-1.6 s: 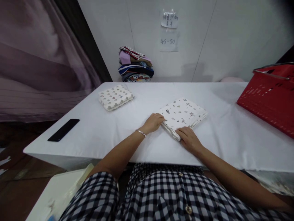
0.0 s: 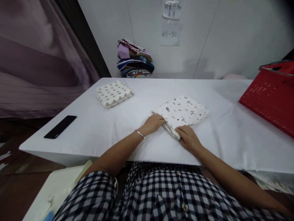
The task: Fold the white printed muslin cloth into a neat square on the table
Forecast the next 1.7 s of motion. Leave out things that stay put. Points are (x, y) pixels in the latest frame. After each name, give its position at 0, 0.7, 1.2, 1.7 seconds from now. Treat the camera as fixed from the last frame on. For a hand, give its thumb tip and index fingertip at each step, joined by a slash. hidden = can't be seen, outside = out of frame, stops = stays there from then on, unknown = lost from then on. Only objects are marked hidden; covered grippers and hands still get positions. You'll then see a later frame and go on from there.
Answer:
left hand: (162, 122)/(165, 123) (162, 121)/(163, 123) (160, 122)/(162, 121) (155, 116)/(160, 115)

